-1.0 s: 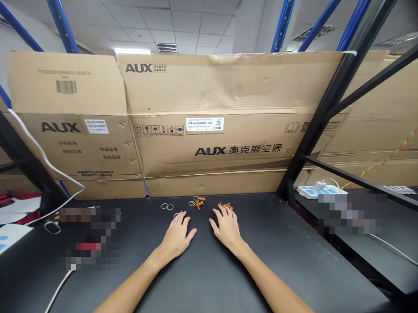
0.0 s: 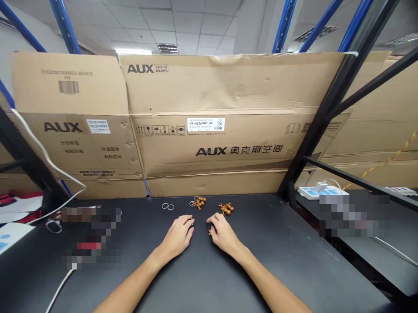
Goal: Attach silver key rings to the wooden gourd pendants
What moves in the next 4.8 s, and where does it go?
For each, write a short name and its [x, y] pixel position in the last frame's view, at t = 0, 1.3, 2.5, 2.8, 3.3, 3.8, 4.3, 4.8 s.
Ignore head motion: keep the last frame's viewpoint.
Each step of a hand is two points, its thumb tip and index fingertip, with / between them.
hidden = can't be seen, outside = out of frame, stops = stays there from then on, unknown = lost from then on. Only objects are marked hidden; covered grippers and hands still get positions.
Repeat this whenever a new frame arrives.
wooden gourd pendant: [210, 231] [202, 226] [201, 229] [202, 230] [200, 231] [201, 231] [201, 228] [200, 227]
left hand: [192, 227]/[196, 221] [194, 226]/[193, 230] [195, 225]/[195, 233] [194, 225]/[195, 233] [194, 224]/[196, 233] stops
right hand: [214, 227]/[206, 224] [206, 227]/[202, 225] [202, 231]/[199, 228] [202, 232]/[199, 230] [201, 233]/[197, 232] [202, 232]/[199, 231] stops

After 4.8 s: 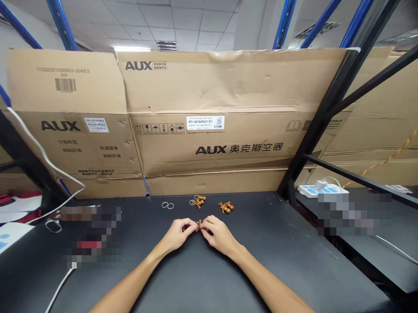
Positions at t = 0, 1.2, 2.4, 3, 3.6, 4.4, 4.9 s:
silver key ring: hidden [197, 228] [195, 225] [195, 226] [194, 226] [195, 223] [186, 201]
wooden gourd pendant: [200, 226] [203, 228] [200, 226] [199, 227] [198, 229] [200, 225] [193, 201]
left hand: [197, 225]/[198, 231] [196, 231]/[197, 236] [197, 230]/[196, 235] [195, 230]/[196, 234] [198, 232]/[195, 238] [195, 228]/[196, 231] [195, 231]/[197, 218]
right hand: [203, 229]/[198, 231] [205, 227]/[201, 228] [204, 226]/[201, 228] [203, 227]/[199, 229] [202, 228]/[198, 230] [204, 223]/[202, 223] [201, 229]/[201, 216]

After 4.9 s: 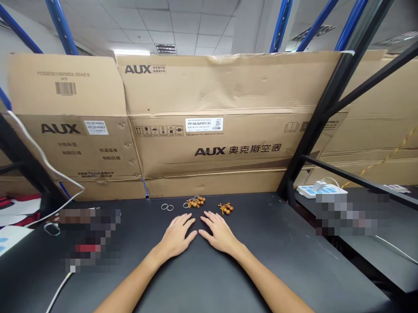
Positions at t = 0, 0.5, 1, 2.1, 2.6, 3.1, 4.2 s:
silver key ring: [170, 208] [170, 208] [177, 209] [191, 226] [191, 225] [192, 224] [193, 222]
wooden gourd pendant: [225, 210] [225, 210] hidden [203, 224] [201, 225] stops
left hand: [195, 232]/[196, 220] [195, 233]/[196, 220] [186, 222]/[184, 214] [194, 229]/[191, 229] [193, 227]/[195, 232] [192, 221]/[193, 229] [192, 223]/[193, 229]
right hand: [201, 231]/[200, 218] [201, 231]/[200, 217] [211, 219]/[211, 208] [205, 226]/[204, 226] [204, 227]/[202, 226] [202, 226]/[199, 224] [201, 229]/[202, 228]

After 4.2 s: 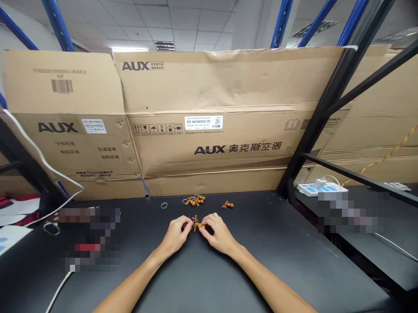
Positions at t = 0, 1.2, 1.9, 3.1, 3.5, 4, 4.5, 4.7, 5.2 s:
silver key ring: [193, 221] [194, 226] [193, 223] [194, 223] [194, 223] [195, 224] [189, 205] stops
wooden gourd pendant: [199, 225] [199, 228] [200, 226] [200, 226] [199, 225] [201, 225] [196, 206] stops
wooden gourd pendant: [228, 204] [228, 204] [228, 204] [228, 204] [228, 204] [228, 204] [228, 204] [228, 204] [215, 214]
left hand: [192, 222]/[193, 228] [197, 228]/[193, 237] [194, 225]/[195, 234] [195, 226]/[197, 234] [195, 226]/[196, 235] [195, 230]/[195, 230] [194, 230]/[193, 217] [194, 231]/[194, 217] [177, 215]/[171, 207]
right hand: [202, 228]/[202, 227] [201, 229]/[202, 230] [202, 227]/[203, 228] [202, 225]/[205, 229] [202, 226]/[204, 228] [204, 225]/[204, 225] [201, 229]/[201, 217] unknown

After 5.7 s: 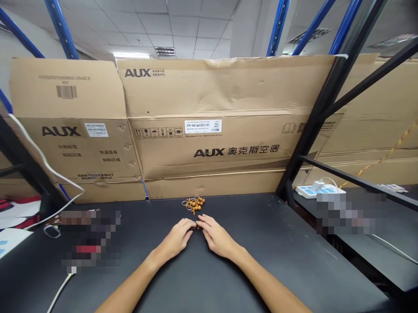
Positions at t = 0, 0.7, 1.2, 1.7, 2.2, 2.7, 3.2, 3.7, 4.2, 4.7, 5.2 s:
silver key ring: hidden [193, 228] [193, 226] [193, 227] [193, 226] [193, 226] [193, 225] [195, 225] [193, 226] [188, 209] [188, 209]
wooden gourd pendant: [199, 227] [201, 227] [199, 226] [199, 228] [200, 227] [199, 229] [200, 227] [201, 225] [200, 226] [194, 212] [194, 212]
left hand: [192, 231]/[199, 228] [196, 231]/[194, 232] [193, 224]/[193, 233] [193, 225]/[193, 233] [195, 227]/[192, 236] [195, 229]/[191, 237] [194, 227]/[194, 236] [194, 229]/[196, 236] [193, 229]/[194, 228] [195, 234]/[194, 219] [195, 234]/[195, 220]
right hand: [206, 230]/[196, 223] [204, 229]/[202, 227] [204, 227]/[200, 226] [201, 231]/[200, 229] [204, 230]/[202, 229] [204, 231]/[202, 230] [204, 230]/[203, 230] [205, 227]/[205, 228] [205, 226]/[204, 221] [202, 231]/[202, 217] [201, 232]/[202, 217]

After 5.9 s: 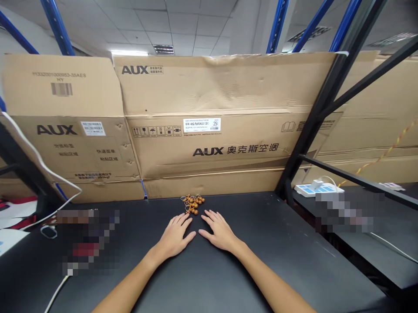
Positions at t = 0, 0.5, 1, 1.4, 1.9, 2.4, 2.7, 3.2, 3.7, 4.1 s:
silver key ring: [187, 208] [187, 208] [187, 208] [195, 223] [192, 224] [193, 224] [192, 225] [193, 227] [179, 217] hidden
wooden gourd pendant: [193, 210] [193, 210] [193, 210] [199, 227] [198, 228] [199, 226] [198, 229] [200, 225] [209, 219] [213, 216]
left hand: [194, 233]/[194, 219] [195, 234]/[194, 219] [196, 235]/[195, 223] [195, 237]/[198, 234] [193, 231]/[196, 234] [192, 230]/[195, 233] [192, 228]/[193, 234] [193, 231]/[195, 235] [179, 219]/[182, 217] [189, 216]/[191, 207]

